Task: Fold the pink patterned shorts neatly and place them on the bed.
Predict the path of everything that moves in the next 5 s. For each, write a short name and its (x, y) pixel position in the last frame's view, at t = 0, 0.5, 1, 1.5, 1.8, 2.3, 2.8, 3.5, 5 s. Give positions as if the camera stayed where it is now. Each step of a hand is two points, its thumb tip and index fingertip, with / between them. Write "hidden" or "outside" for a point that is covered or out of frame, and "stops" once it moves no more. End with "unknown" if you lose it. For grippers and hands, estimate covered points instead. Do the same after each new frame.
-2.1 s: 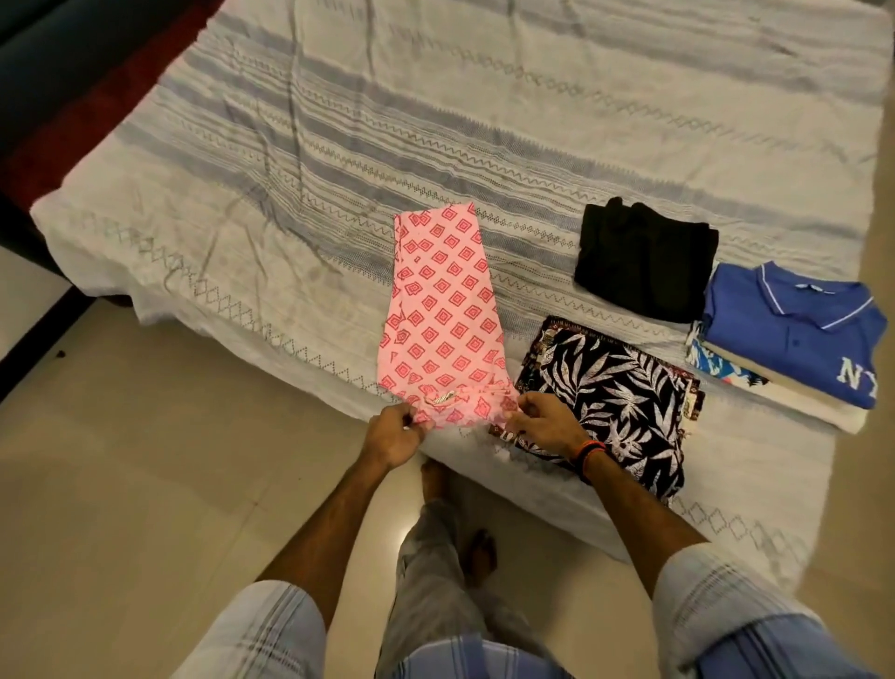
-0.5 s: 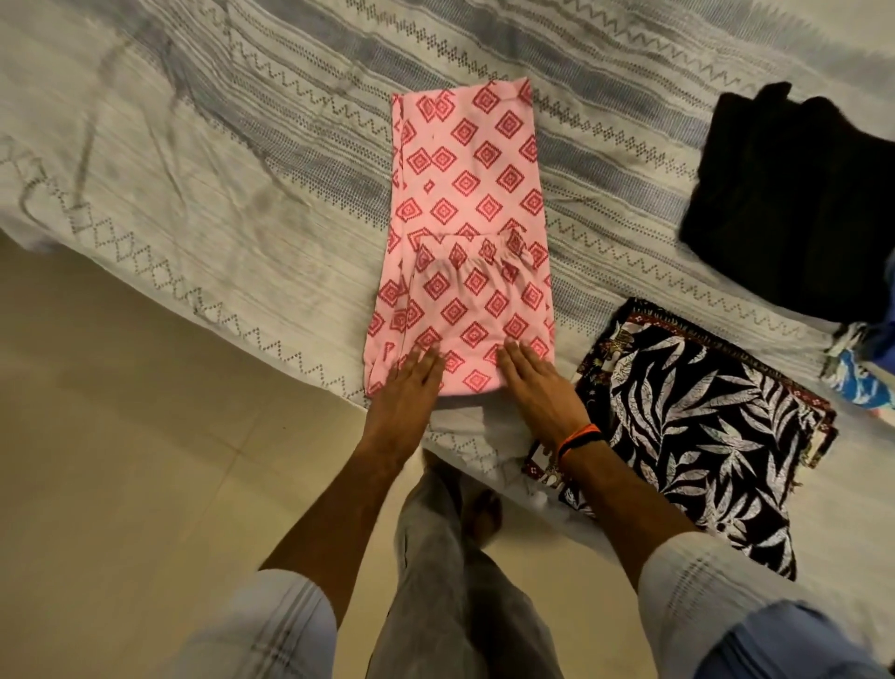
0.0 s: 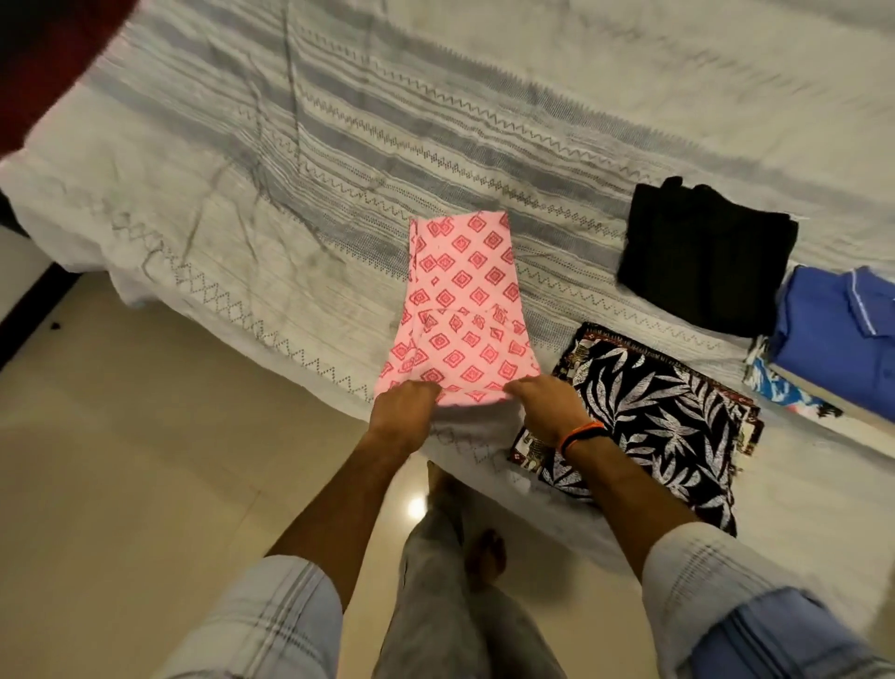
pink patterned shorts: (460, 314) (468, 325) (463, 284) (456, 272) (453, 284) (453, 288) (451, 283) (461, 273) (647, 438)
left hand: (436, 403)/(439, 386) (425, 380)/(427, 365) (419, 255)/(414, 245) (433, 253)/(414, 220) (453, 332)/(432, 254) (453, 334)/(433, 257) (433, 292)/(386, 288) (443, 273)/(430, 255) (616, 441)/(587, 382)
right hand: (525, 399)/(509, 389) (536, 377)/(519, 366) (518, 253)/(508, 243) (479, 235)/(484, 218) (466, 316)/(477, 249) (465, 319)/(477, 250) (485, 283)/(515, 270) (488, 267)/(500, 263) (697, 472)/(731, 444)

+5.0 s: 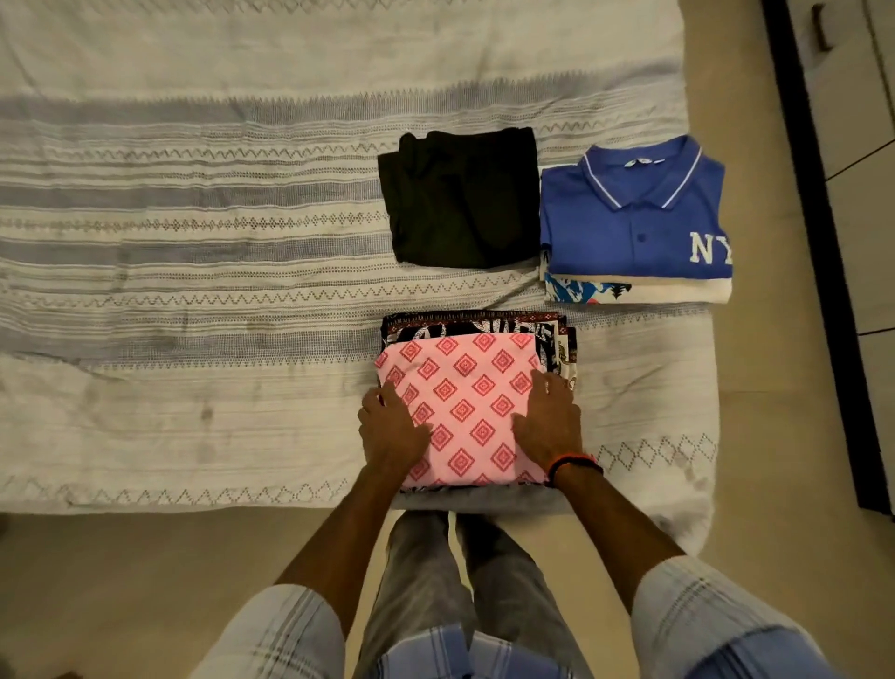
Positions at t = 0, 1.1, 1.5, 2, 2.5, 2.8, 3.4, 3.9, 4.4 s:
left hand: (434, 426)/(389, 384) (459, 453)/(444, 390) (457, 448)/(443, 384) (465, 428)/(435, 386) (497, 417)/(465, 375) (535, 415)/(500, 376) (443, 443)/(419, 439) (418, 405)/(380, 415) (446, 397)/(435, 396)
right hand: (512, 416)/(532, 374) (471, 440)/(491, 384) (473, 438)/(492, 389) (495, 424)/(519, 381) (529, 422)/(548, 381) (592, 426)/(614, 387) (558, 430)/(585, 406) (519, 392)/(572, 382) (506, 391)/(527, 379)

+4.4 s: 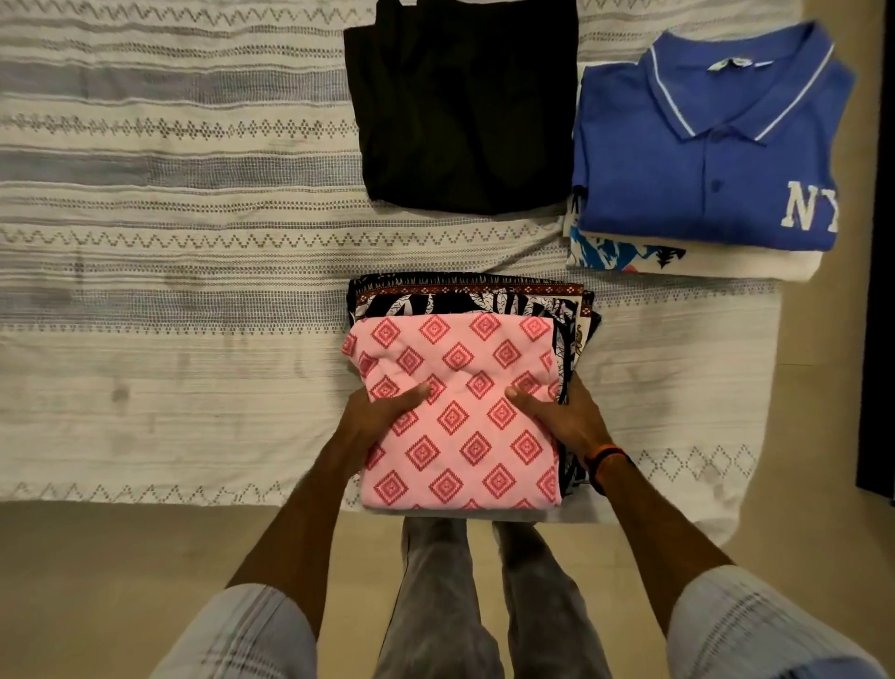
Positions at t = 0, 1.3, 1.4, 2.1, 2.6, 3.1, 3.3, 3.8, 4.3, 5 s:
pink patterned shorts: (459, 409) outside outside outside outside outside outside outside outside outside
black leaf-print folded clothes stack: (473, 389) outside outside outside outside outside outside outside outside outside
left hand: (428, 395)/(414, 386) outside outside outside outside outside outside outside outside outside
right hand: (506, 391)/(534, 368) outside outside outside outside outside outside outside outside outside

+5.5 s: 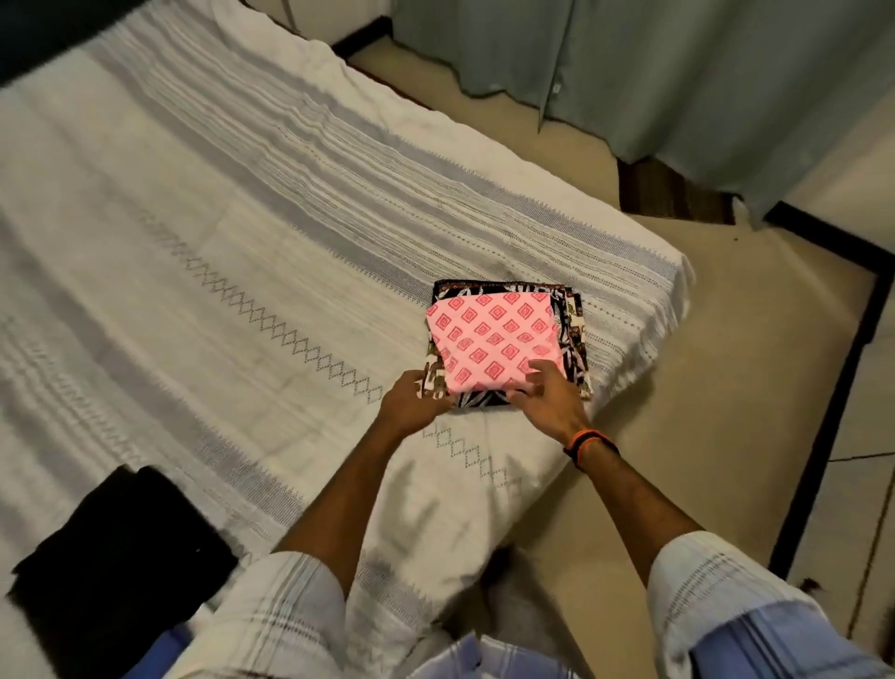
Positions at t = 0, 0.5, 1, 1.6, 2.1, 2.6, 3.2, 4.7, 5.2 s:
folded shirt stack with blue NY polo: (157, 655) (157, 655) (157, 655) (157, 655) outside outside outside (380, 406) (367, 308)
left hand: (452, 401)/(425, 378) (309, 625)/(281, 580) outside outside outside outside outside (301, 412)/(300, 414) (310, 293)/(301, 309)
right hand: (509, 395)/(529, 365) (411, 610)/(437, 557) outside outside outside outside outside (398, 395)/(415, 377) (385, 283)/(392, 277)

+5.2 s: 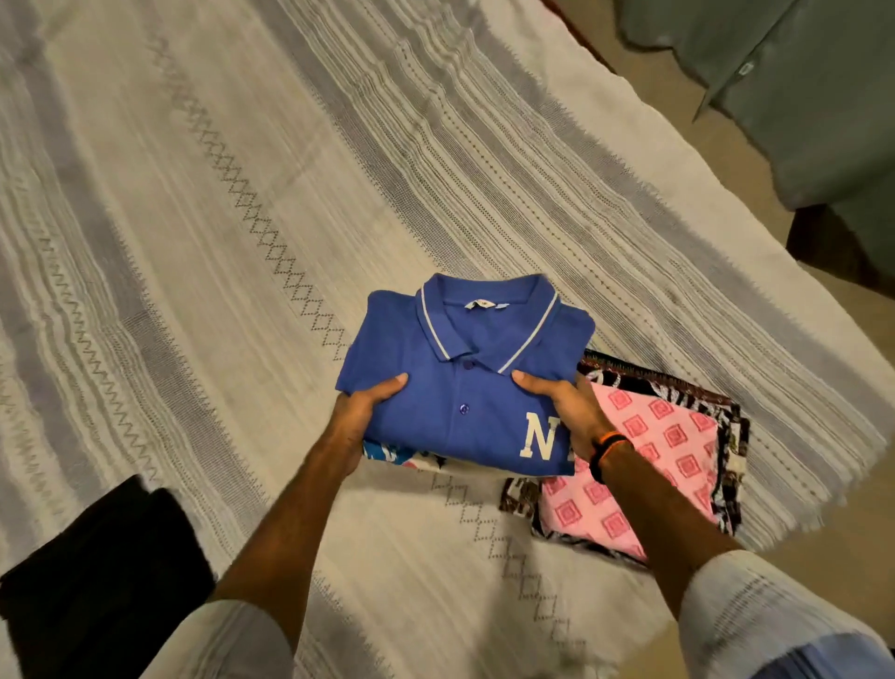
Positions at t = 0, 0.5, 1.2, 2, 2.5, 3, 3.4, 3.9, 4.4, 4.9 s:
folded shirt stack with blue NY polo: (468, 375) (458, 343) (460, 335) stops
black folded shorts: (105, 588) (105, 588) (105, 588) (105, 588) (105, 588) (105, 588) (112, 615) outside outside outside
left hand: (409, 373)/(385, 362) (398, 377)/(382, 365) (362, 544)/(328, 499) outside outside outside outside outside outside outside
right hand: (514, 380)/(522, 363) (509, 369)/(527, 349) (483, 520)/(515, 471) outside outside outside outside/(115, 671) outside outside outside

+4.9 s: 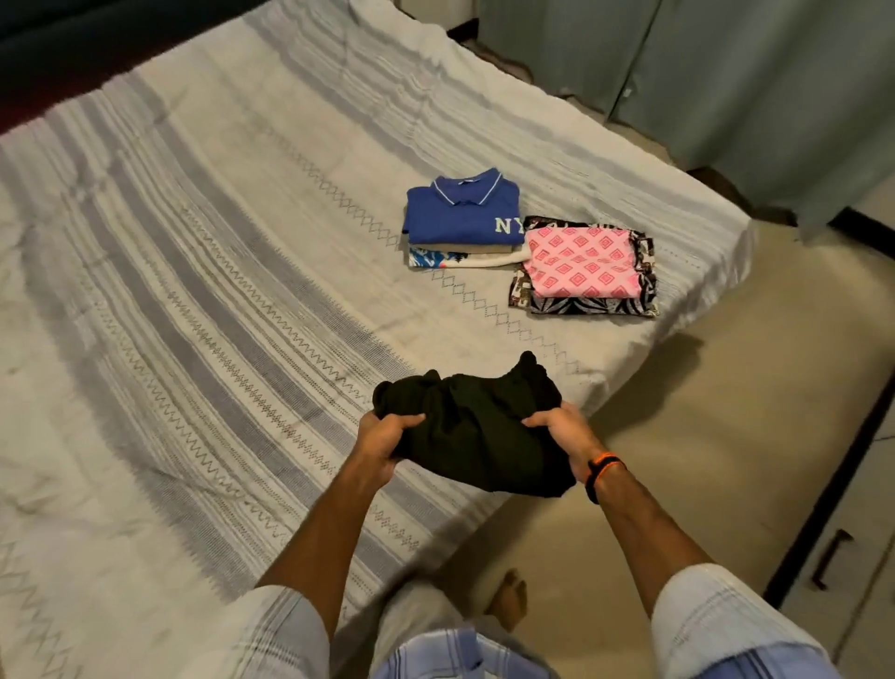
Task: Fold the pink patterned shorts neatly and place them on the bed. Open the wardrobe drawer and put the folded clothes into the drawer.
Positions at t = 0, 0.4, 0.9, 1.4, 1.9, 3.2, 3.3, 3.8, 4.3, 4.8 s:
black folded shorts: (478, 428) (503, 389) (475, 297) (476, 311) (476, 311) hidden hidden hidden hidden hidden
left hand: (426, 421)/(406, 408) (458, 375)/(439, 368) (427, 312)/(418, 311) (443, 330)/(433, 328) (527, 299)/(522, 294) outside outside outside outside outside
right hand: (522, 422)/(524, 409) (547, 377)/(548, 367) (520, 288)/(530, 284) (519, 323)/(528, 318) (582, 308)/(590, 301) outside outside outside outside outside

